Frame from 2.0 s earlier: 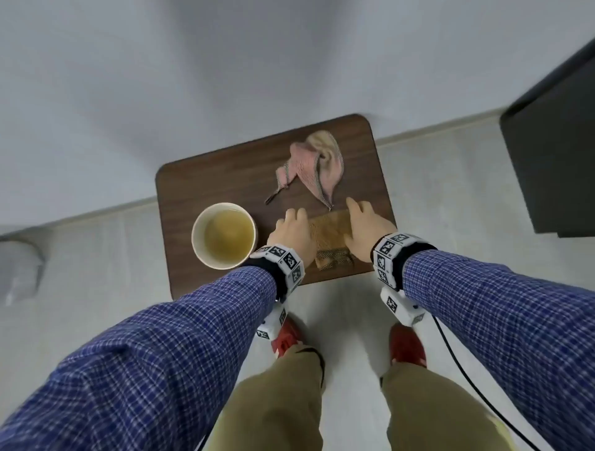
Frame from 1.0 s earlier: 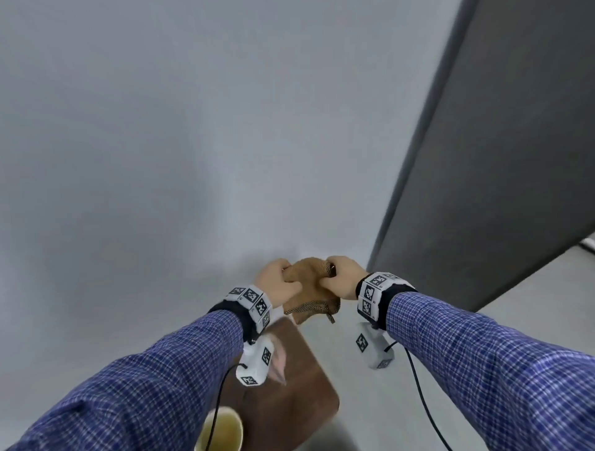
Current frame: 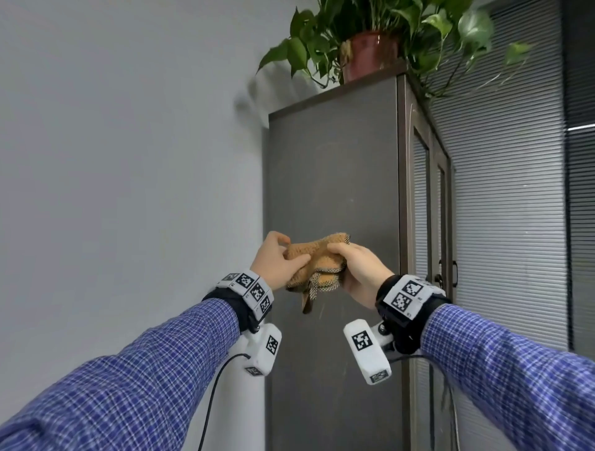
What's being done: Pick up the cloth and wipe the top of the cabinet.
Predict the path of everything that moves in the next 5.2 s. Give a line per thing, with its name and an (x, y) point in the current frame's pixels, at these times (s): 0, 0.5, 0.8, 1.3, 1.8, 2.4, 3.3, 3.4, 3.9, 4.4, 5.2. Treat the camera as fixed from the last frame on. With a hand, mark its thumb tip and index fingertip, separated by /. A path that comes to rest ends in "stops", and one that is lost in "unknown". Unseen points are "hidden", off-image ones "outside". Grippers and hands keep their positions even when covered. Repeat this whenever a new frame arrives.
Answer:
orange-brown cloth: (318, 266) (352, 163) (307, 240) (330, 124) (288, 191) (294, 224) (316, 151) (306, 136) (352, 111) (334, 312) (304, 348)
left hand: (309, 255)/(289, 242) (268, 215)/(256, 219) (278, 220)/(273, 214) (276, 225)/(271, 204) (277, 225)/(274, 213) (278, 225)/(274, 215) (276, 225)/(267, 205) (276, 225)/(266, 205) (276, 227)/(267, 206) (274, 270)/(270, 262) (266, 314)/(270, 320)
right hand: (327, 249)/(320, 249) (338, 185)/(337, 170) (301, 270)/(308, 264) (328, 151)/(319, 132) (306, 219)/(293, 207) (313, 247)/(303, 237) (310, 185)/(310, 161) (297, 168)/(299, 144) (339, 147)/(345, 118) (346, 361)/(340, 329) (320, 395)/(311, 362)

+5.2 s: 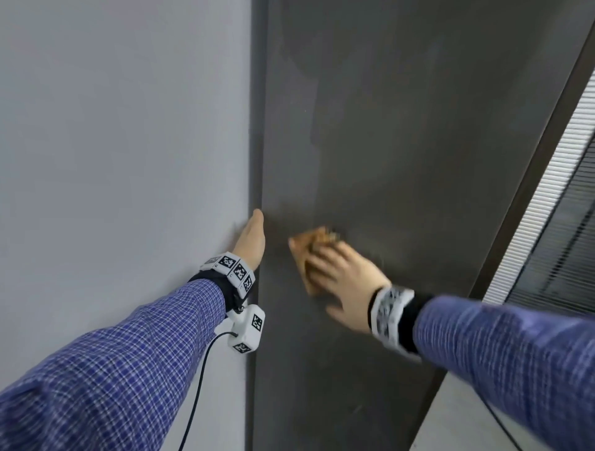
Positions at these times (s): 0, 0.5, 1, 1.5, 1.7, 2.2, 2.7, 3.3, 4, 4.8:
orange-brown cloth: (312, 255) (275, 241) (298, 245) (336, 296) (341, 333) (399, 196) (419, 218) (348, 369) (307, 404) (282, 412)
left hand: (258, 206)/(258, 214) (254, 204)/(277, 222) (261, 219)/(261, 230) (264, 228)/(263, 231) (269, 241)/(259, 249) (290, 238)/(257, 246) (291, 267)/(263, 269) (269, 323)/(263, 321) (252, 362)/(255, 353) (253, 377)/(254, 361)
right hand: (335, 314)/(320, 272) (274, 299)/(268, 253) (308, 299)/(299, 257) (355, 362)/(340, 312) (363, 386)/(344, 338) (386, 269)/(383, 220) (419, 288)/(409, 239) (367, 420)/(350, 375) (319, 450)/(311, 408) outside/(285, 417)

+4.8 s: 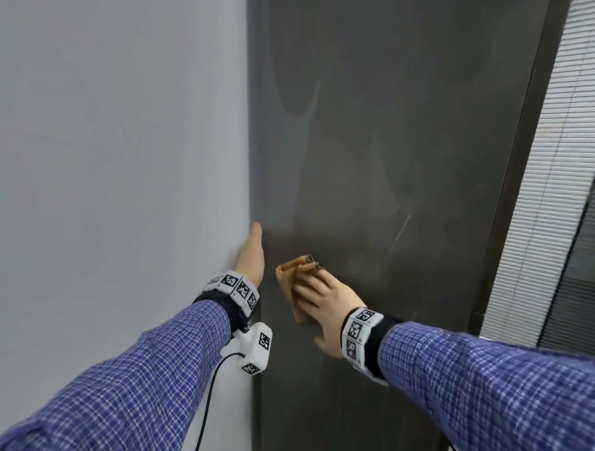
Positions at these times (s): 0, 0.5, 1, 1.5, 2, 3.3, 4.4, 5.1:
orange-brown cloth: (297, 283) (280, 166) (310, 308) (341, 272) (360, 256) (321, 384) (294, 427) (366, 440)
left hand: (255, 220)/(259, 227) (253, 227)/(274, 239) (262, 260)/(262, 262) (269, 256)/(260, 260) (268, 252)/(254, 261) (265, 315)/(262, 313) (254, 366)/(261, 375) (272, 368)/(264, 374)
right hand: (315, 339)/(302, 294) (280, 226)/(274, 185) (326, 367)/(314, 320) (343, 341)/(335, 290) (369, 319)/(357, 273) (352, 448)/(328, 394) outside/(292, 428) outside/(369, 442)

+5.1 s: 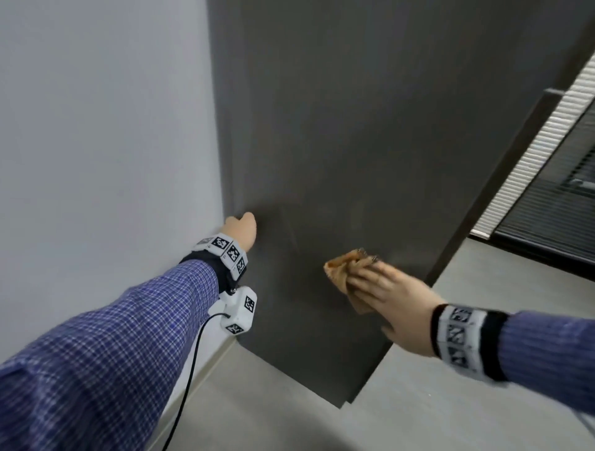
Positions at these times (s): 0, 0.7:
orange-brown cloth: (349, 276) (340, 294)
left hand: (248, 217)/(238, 227) (253, 252)/(239, 238)
right hand: (381, 327)/(351, 278) (369, 332)/(339, 297)

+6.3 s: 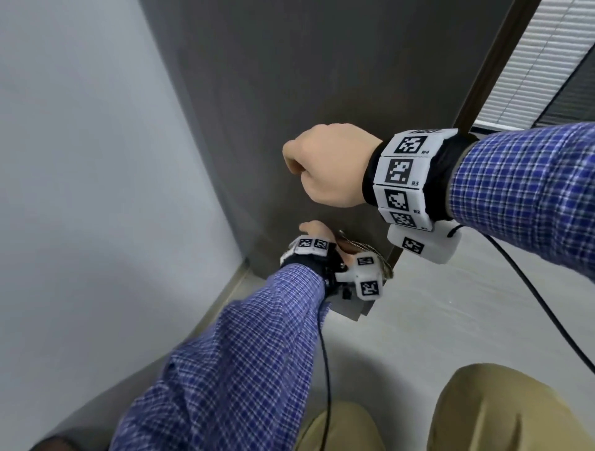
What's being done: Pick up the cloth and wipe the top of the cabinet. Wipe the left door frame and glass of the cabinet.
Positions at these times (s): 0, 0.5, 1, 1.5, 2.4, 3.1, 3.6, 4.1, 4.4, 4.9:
orange-brown cloth: (358, 253) (306, 16) hidden hidden hidden hidden hidden hidden hidden hidden
right hand: (311, 168)/(301, 170) outside unknown

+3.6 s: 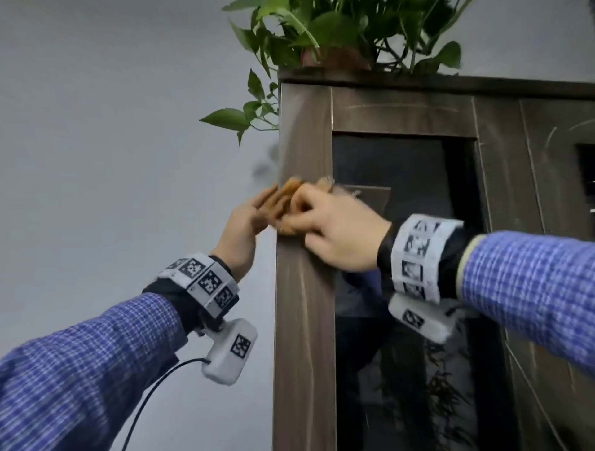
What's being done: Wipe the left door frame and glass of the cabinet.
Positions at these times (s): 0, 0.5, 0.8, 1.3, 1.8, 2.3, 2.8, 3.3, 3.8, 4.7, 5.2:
orange-brown cloth: (293, 203) (309, 209) (290, 421) (294, 427) outside outside outside outside outside outside outside
left hand: (270, 221)/(285, 186) (270, 253)/(288, 258) (261, 351)/(293, 357) (256, 442)/(284, 450) outside outside outside outside outside outside unknown
right hand: (303, 238)/(281, 237) (312, 238)/(293, 231) outside outside outside outside outside outside outside outside outside

